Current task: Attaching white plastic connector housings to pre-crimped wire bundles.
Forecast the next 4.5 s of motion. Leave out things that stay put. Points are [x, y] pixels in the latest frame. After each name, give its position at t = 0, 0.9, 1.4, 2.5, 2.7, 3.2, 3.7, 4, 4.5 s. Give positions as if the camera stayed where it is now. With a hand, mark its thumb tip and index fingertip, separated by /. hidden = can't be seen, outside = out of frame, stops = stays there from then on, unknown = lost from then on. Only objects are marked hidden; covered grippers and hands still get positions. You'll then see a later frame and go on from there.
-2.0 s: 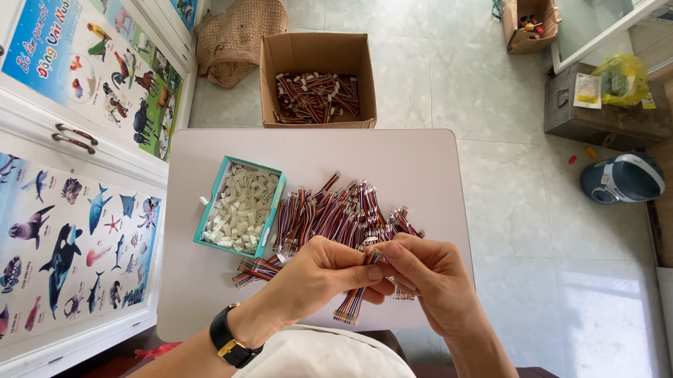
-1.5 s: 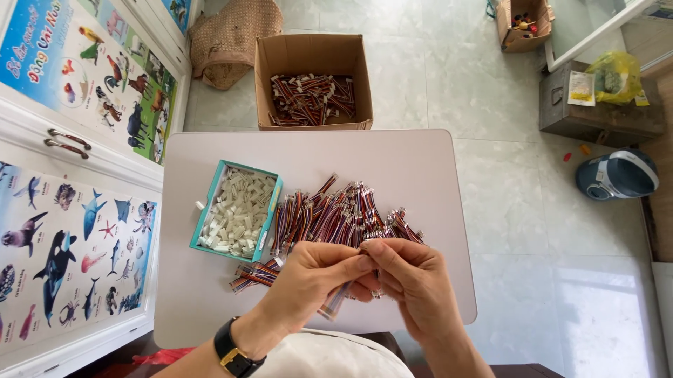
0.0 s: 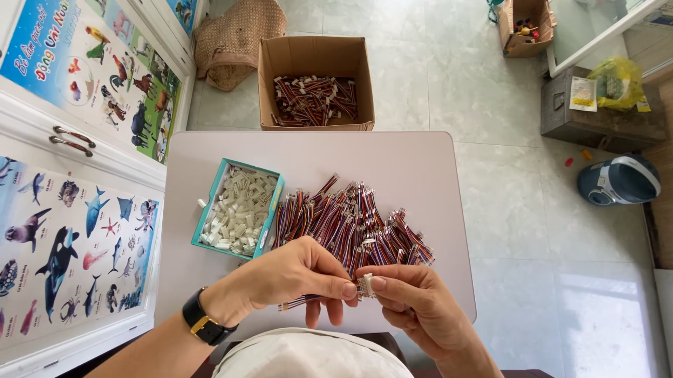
multicolored wire bundle: [316, 296] [322, 288] [328, 281] [329, 276] [330, 275] [285, 282] [278, 280] [272, 278] [272, 278]
white plastic connector housing: [367, 285] [363, 280] [366, 275] [362, 278] [365, 276] [317, 279] [307, 274] [300, 271] hidden
multicolored wire bundle: hidden hidden hidden hidden hidden hidden [381, 264] [382, 254] [368, 256]
left hand: [352, 293]/[350, 304] [353, 294]/[346, 302] [350, 290]/[356, 299] [352, 283]/[335, 305] [350, 283]/[334, 296] [310, 281]/[306, 284] [341, 284]/[343, 285] [379, 263]/[391, 263] [375, 242]/[391, 243]
right hand: [379, 283]/[363, 275] [375, 283]/[363, 273] [371, 278]/[366, 268] [363, 284]/[357, 274] [371, 281]/[365, 269] [416, 264]/[412, 267] [398, 274]/[399, 286] [396, 280]/[385, 286] [374, 294]/[358, 293]

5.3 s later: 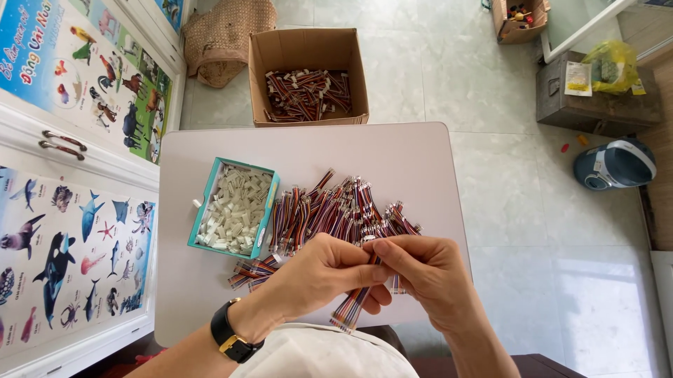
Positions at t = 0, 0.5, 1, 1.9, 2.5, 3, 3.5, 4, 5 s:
multicolored wire bundle: [355, 297] [335, 279] [329, 302] [310, 307] [310, 303] [305, 301] [308, 301] [318, 300] [329, 272]
white plastic connector housing: hidden hidden [368, 273] [365, 294] [364, 289] [359, 293] [362, 297] [366, 289] [363, 269]
left hand: [384, 273]/[389, 287] [360, 256]/[371, 263] [358, 288]/[364, 299] [346, 304]/[343, 316] [351, 307]/[344, 316] [345, 309]/[339, 318] [349, 306]/[345, 315] [356, 306]/[352, 312] [354, 278]/[348, 293]
right hand: [383, 248]/[367, 250] [388, 261]/[366, 242] [382, 263]/[365, 260] [378, 297]/[361, 282] [376, 292]/[362, 280] [369, 298]/[358, 286] [370, 303]/[361, 291] [374, 295]/[367, 285] [369, 276]/[362, 267]

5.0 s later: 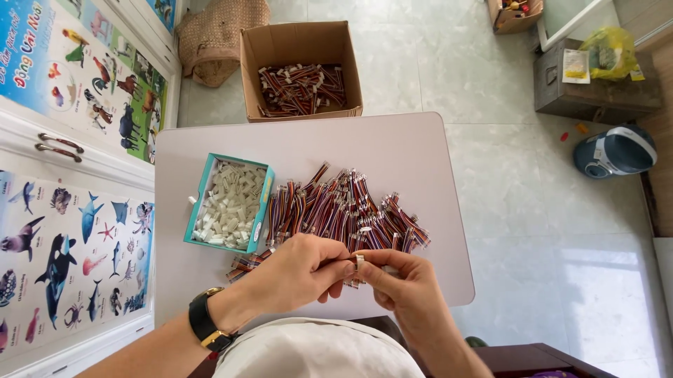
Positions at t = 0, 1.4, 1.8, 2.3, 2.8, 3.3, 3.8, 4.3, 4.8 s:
multicolored wire bundle: hidden [352, 248] [351, 296] [339, 285] [325, 283] [314, 278] [316, 291] [304, 296] [308, 292]
white plastic connector housing: hidden hidden hidden hidden [378, 263] [361, 271] [361, 281] [358, 282] [355, 283]
left hand: [349, 272]/[344, 288] [356, 228]/[371, 228] [374, 276]/[382, 288] [370, 257]/[376, 268] [353, 272]/[359, 283] [348, 270]/[353, 284] [357, 296]/[362, 305] [347, 292]/[340, 305] [348, 296]/[343, 304]
right hand: [366, 270]/[358, 262] [361, 282]/[353, 290] [380, 254]/[367, 252] [380, 240]/[370, 242] [394, 255]/[375, 242] [377, 271]/[366, 263] [372, 279]/[356, 268] [375, 280]/[361, 268] [368, 283]/[359, 273]

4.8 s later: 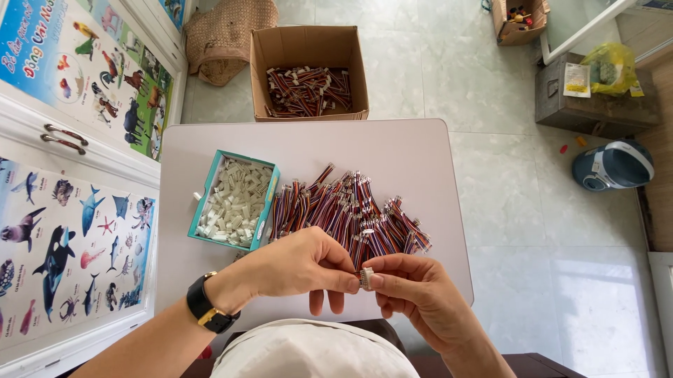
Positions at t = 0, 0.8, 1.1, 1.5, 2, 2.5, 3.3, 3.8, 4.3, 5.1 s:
multicolored wire bundle: [324, 283] [323, 271] [325, 271] [325, 267] [331, 257] [263, 272] [264, 267] hidden hidden hidden
white plastic connector housing: [367, 278] [360, 268] [362, 269] [359, 267] [360, 255] [294, 272] [293, 260] hidden hidden hidden
multicolored wire bundle: hidden hidden hidden hidden hidden [402, 259] [377, 239] [356, 277] [338, 271] [333, 277]
white plastic connector housing: hidden hidden hidden hidden hidden hidden hidden hidden [392, 255] [369, 266]
left hand: [358, 291]/[352, 299] [342, 274]/[336, 294] [345, 274]/[335, 290] [343, 271]/[334, 288] [345, 262]/[337, 272] [287, 266]/[289, 254] [385, 268]/[398, 258] [375, 259]/[391, 259] [363, 247]/[374, 252] [361, 278]/[370, 283]
right hand: [376, 280]/[367, 269] [359, 278]/[357, 267] [367, 278]/[362, 268] [359, 275]/[357, 265] [366, 263]/[361, 254] [393, 277]/[415, 279] [384, 276]/[376, 280] [408, 253]/[384, 249] [395, 246]/[375, 221] [377, 263]/[358, 258]

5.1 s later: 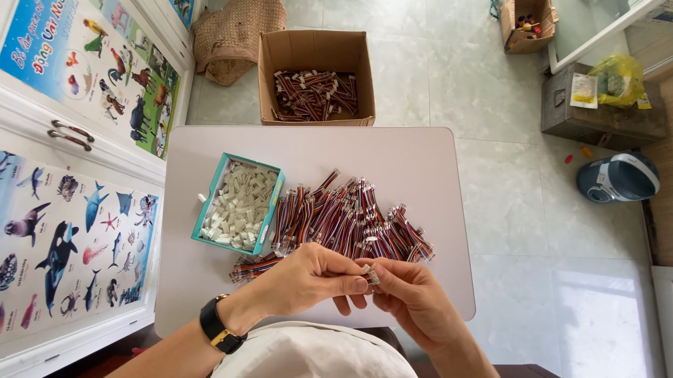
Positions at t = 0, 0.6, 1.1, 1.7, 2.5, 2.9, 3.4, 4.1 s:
multicolored wire bundle: [334, 283] [325, 293] [328, 288] [340, 278] [332, 270] [331, 265] [273, 274] [275, 270]
white plastic connector housing: [371, 274] [372, 284] [370, 282] [375, 273] [366, 269] [361, 267] [299, 281] [301, 265]
multicolored wire bundle: hidden hidden hidden hidden hidden hidden [405, 267] [380, 247]
left hand: [364, 286]/[372, 291] [359, 292]/[352, 306] [358, 292]/[353, 302] [367, 283]/[360, 296] [351, 272]/[332, 291] [348, 272]/[332, 285] [305, 266]/[309, 251] [384, 276]/[395, 268]
right hand: [379, 271]/[360, 266] [382, 285]/[365, 272] [380, 284]/[363, 271] [378, 277]/[370, 264] [369, 276]/[362, 265] [366, 273]/[356, 262] [393, 284]/[405, 292] [381, 284]/[370, 289]

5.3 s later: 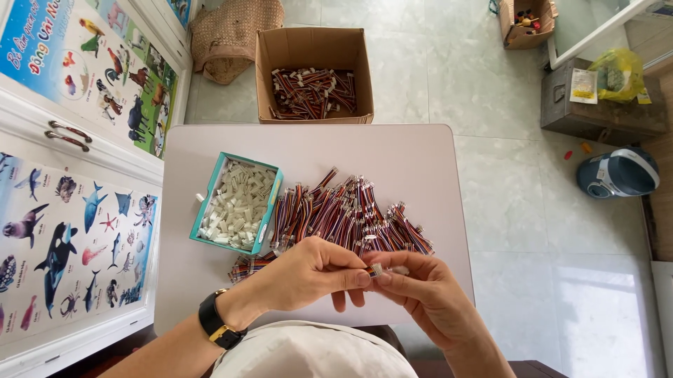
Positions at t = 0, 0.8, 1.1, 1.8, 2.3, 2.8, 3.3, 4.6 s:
multicolored wire bundle: [339, 276] [324, 292] [320, 291] [336, 279] [330, 276] [327, 273] [329, 271] hidden
white plastic connector housing: [376, 271] [374, 283] [370, 282] [371, 272] [363, 271] [362, 271] [362, 271] hidden
left hand: [367, 281]/[369, 295] [361, 293]/[349, 306] [356, 291]/[351, 303] [358, 285]/[357, 297] [352, 284]/[350, 301] [345, 268]/[341, 272] [349, 268]/[343, 273] [370, 238]/[385, 237]
right hand: [385, 278]/[374, 261] [383, 286]/[373, 275] [380, 285]/[370, 274] [376, 278]/[371, 266] [367, 276]/[361, 266] [366, 280]/[360, 271] [363, 279]/[359, 272] [369, 292]/[362, 289]

